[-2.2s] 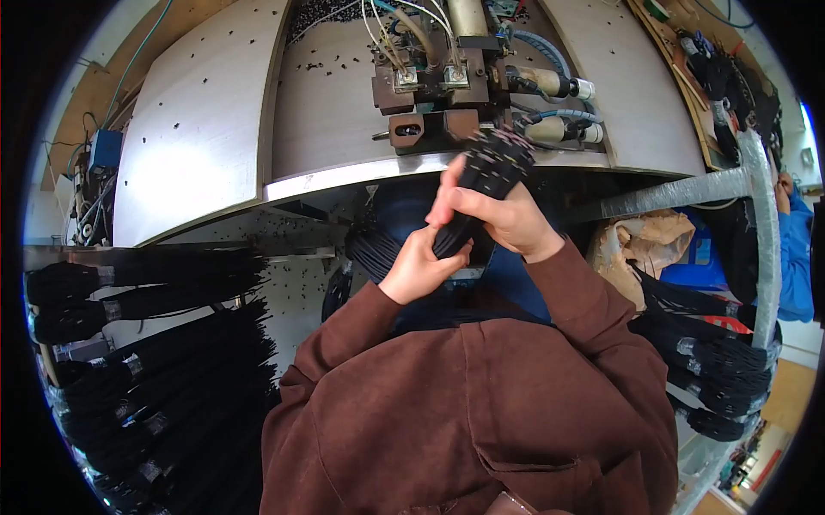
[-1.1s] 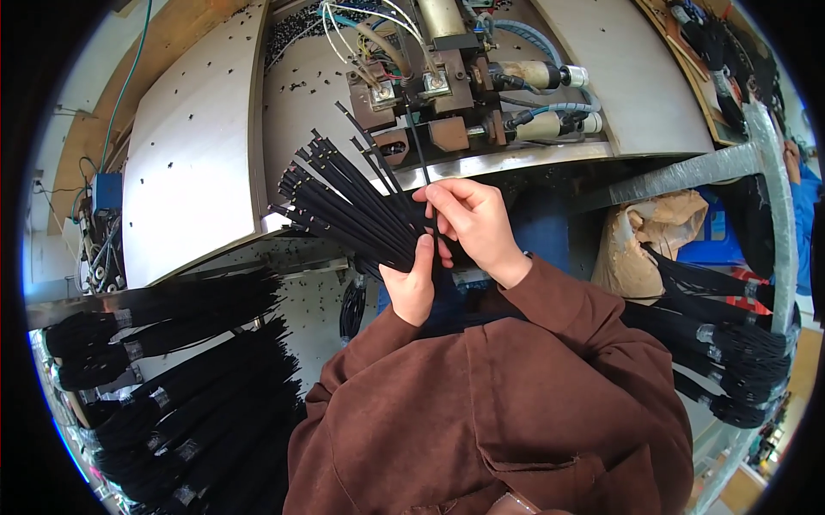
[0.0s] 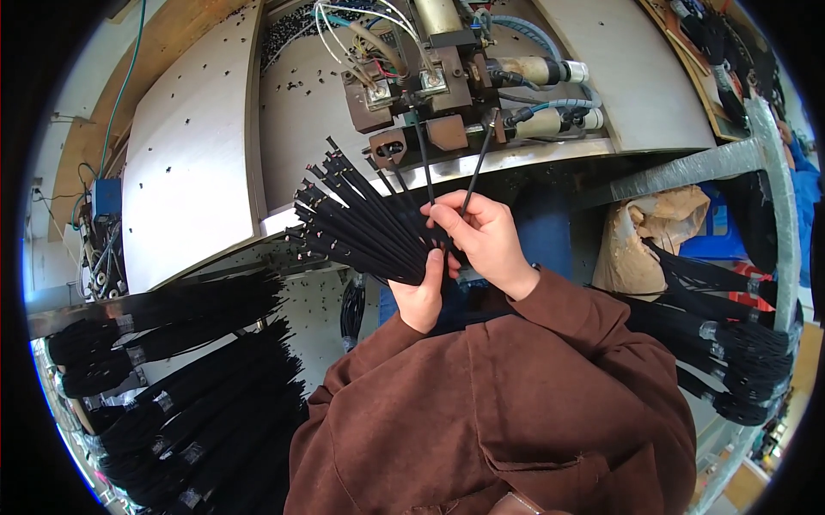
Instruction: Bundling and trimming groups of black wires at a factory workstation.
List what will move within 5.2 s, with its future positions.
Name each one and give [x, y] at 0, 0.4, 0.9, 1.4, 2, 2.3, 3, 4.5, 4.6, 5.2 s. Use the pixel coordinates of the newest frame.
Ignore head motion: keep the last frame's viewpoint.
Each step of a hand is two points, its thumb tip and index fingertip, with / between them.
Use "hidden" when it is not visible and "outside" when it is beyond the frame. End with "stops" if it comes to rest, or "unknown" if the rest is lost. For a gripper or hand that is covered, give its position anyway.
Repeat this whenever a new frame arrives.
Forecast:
large bundle of black cords: [371, 229] [368, 218] [363, 217] [349, 193] [346, 182] [358, 192] [349, 180] [357, 191] [359, 191] [365, 200]
small bunch of black cords: [478, 167] [465, 161] [451, 158] [474, 141] [452, 128] [474, 143] [456, 131] [464, 139] [458, 142] [474, 152]
left hand: [438, 249]/[439, 242] [433, 243]/[434, 235] [431, 240]/[432, 231] [418, 217]/[425, 211] [419, 208]/[423, 200] [429, 221]/[428, 213] [422, 212]/[423, 205] [428, 224]/[428, 215] [429, 225]/[429, 215] [435, 228]/[430, 219]
right hand: [437, 210]/[429, 215] [434, 196]/[423, 205] [427, 208]/[420, 218] [432, 186]/[424, 197] [419, 179]/[412, 190] [432, 191]/[428, 194] [426, 173]/[420, 178] [427, 185]/[425, 191] [423, 190]/[418, 196] [433, 187]/[431, 194]

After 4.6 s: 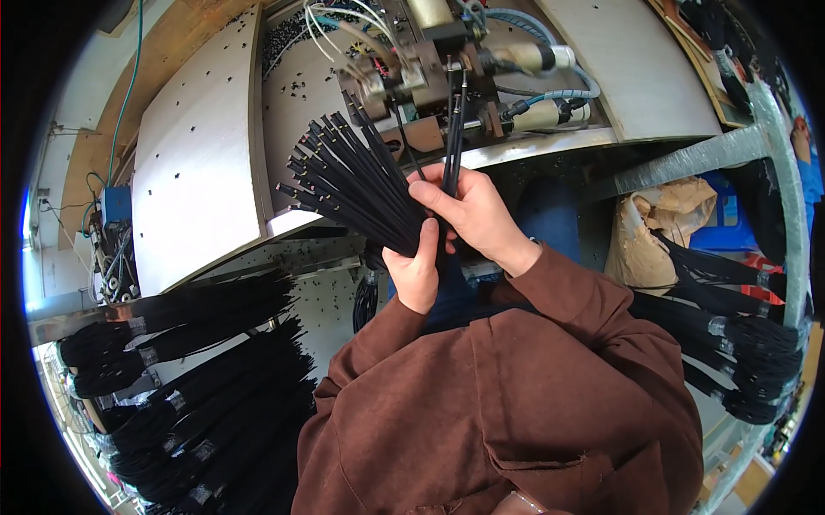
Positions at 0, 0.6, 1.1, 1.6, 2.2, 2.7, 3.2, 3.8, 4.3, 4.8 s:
large bundle of black cords: [361, 191] [367, 199] [368, 200] [370, 205] [369, 206] [352, 186] [362, 192] [363, 185] [373, 195] [356, 188]
small bunch of black cords: [455, 139] [472, 148] [464, 147] [470, 152] [483, 161] [462, 135] [468, 147] [457, 135] [462, 149] [471, 136]
right hand: [422, 188]/[418, 193] [432, 184]/[431, 191] [420, 193]/[418, 200] [431, 184]/[425, 195] [430, 198]/[427, 205] [425, 165]/[418, 175] [417, 186]/[415, 194] [422, 170]/[419, 183] [424, 193]/[422, 195] [431, 171]/[424, 179]

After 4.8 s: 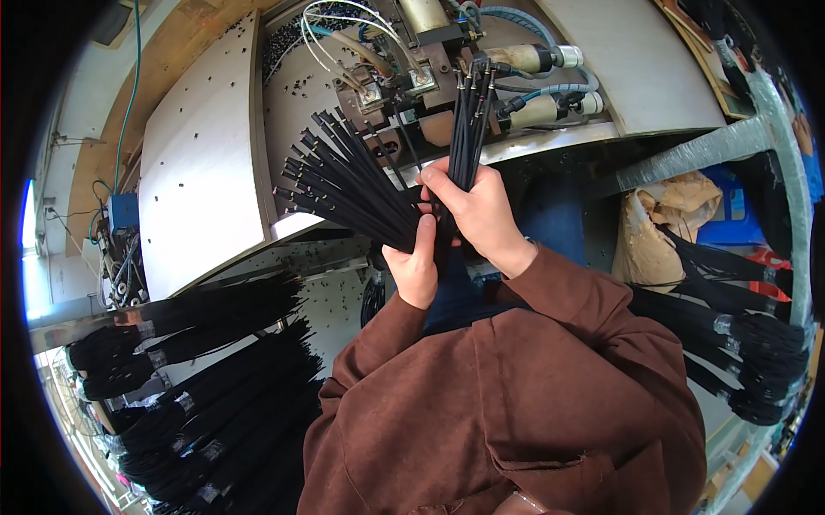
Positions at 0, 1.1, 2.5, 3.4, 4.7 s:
large bundle of black cords: [356, 191] [339, 187] [358, 206] [355, 196] [366, 198]
small bunch of black cords: [468, 135] [461, 128] [475, 159] [474, 155] [466, 157]
left hand: [427, 218]/[427, 204] [412, 206]/[409, 198] [432, 231]/[431, 225] [429, 226]/[427, 216] [432, 227]/[422, 205]
right hand: [428, 172]/[423, 180] [419, 167]/[414, 177] [434, 196]/[430, 200] [428, 194]/[427, 197] [426, 205]/[423, 201]

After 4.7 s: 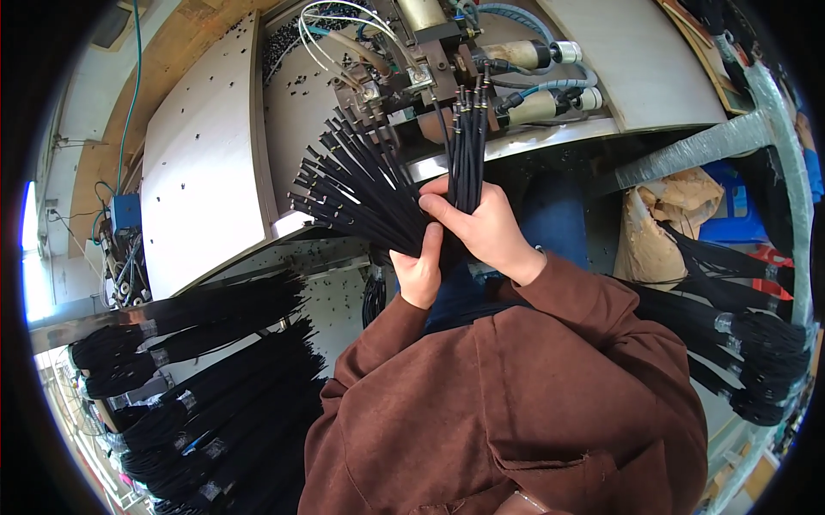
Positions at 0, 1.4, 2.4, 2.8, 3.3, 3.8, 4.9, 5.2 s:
large bundle of black cords: [367, 196] [373, 204] [357, 202] [351, 194] [363, 201] [353, 193] [356, 195] [346, 193]
small bunch of black cords: [467, 154] [469, 156] [474, 151] [460, 140] [464, 154] [459, 137] [454, 138] [447, 127]
left hand: [434, 225]/[423, 203] [438, 230]/[431, 217] [431, 225]/[431, 219] [426, 221]/[426, 214] [434, 223]/[429, 214] [426, 219]/[427, 212] [428, 218]/[433, 216] [423, 213]/[428, 211]
right hand: [427, 202]/[425, 198] [431, 200]/[431, 201] [433, 192]/[432, 195] [426, 184]/[426, 188] [426, 194]/[425, 193] [431, 173]/[430, 179] [426, 175]/[425, 181] [421, 168]/[419, 173]

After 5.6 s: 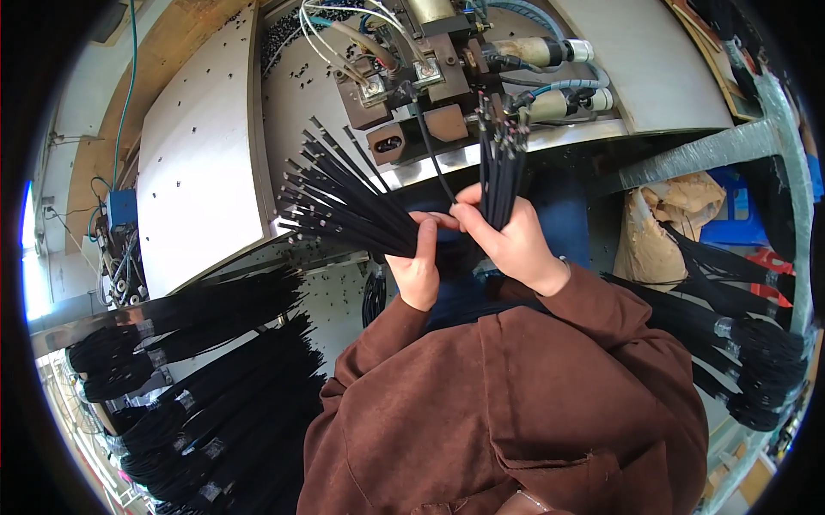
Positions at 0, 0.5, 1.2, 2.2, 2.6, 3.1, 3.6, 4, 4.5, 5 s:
large bundle of black cords: [355, 209] [328, 191] [342, 209] [328, 207] [321, 215] [334, 202] [330, 218] [330, 204] [349, 202] [354, 238]
small bunch of black cords: [500, 178] [483, 240] [518, 244] stops
brown paper sack: [666, 221] [666, 221] [666, 221] [666, 221] [666, 221] [666, 221] [666, 221] [666, 221] [666, 221] [697, 281]
left hand: [431, 220]/[441, 221] [398, 200]/[404, 191] [389, 211]/[390, 203] [383, 214]/[384, 205] [374, 222]/[377, 213] [372, 202]/[383, 195] [381, 222]/[384, 209] [385, 212]/[390, 200] [395, 210]/[398, 197] [396, 233]/[396, 220]
right hand: [462, 209]/[462, 208] [473, 260]/[477, 251] [686, 92]/[688, 83] [651, 52]/[662, 48] [660, 64]/[677, 61] [727, 127]/[721, 120] [739, 168]/[735, 156] [726, 147]/[719, 135] [712, 199]/[707, 186] [685, 251]/[684, 240]

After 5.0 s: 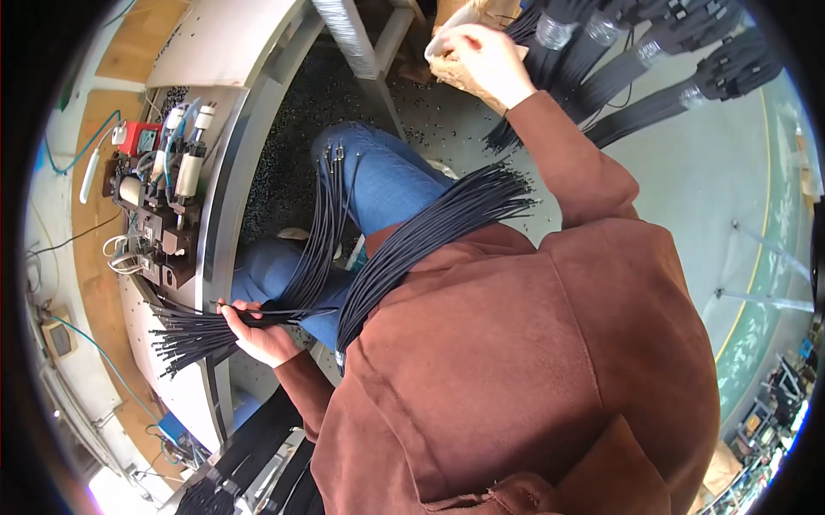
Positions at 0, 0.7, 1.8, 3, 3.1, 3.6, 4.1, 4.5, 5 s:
large bundle of black cords: [206, 332] [208, 332] [210, 337] [223, 353] [224, 347] [222, 341] [222, 350] [215, 339] [209, 310]
brown paper sack: [474, 45] [518, 26] [498, 30] [280, 108] [280, 108] [424, 8] [496, 29] [531, 36] [527, 43]
left hand: [223, 308]/[224, 300] [228, 309]/[227, 299] [228, 317]/[228, 305] [264, 330]/[252, 315] [261, 328]/[259, 308] [255, 322]/[255, 305] [254, 327]/[253, 313] [246, 314]/[248, 302] [246, 290]/[245, 284]
right hand: [450, 45]/[441, 40] [514, 73]/[532, 50] [525, 76]/[537, 64] [364, 269]/[371, 254] [366, 267]/[373, 251] [429, 42]/[431, 23] [545, 28]/[546, 27] [596, 30]/[596, 33] [578, 32]/[584, 34]

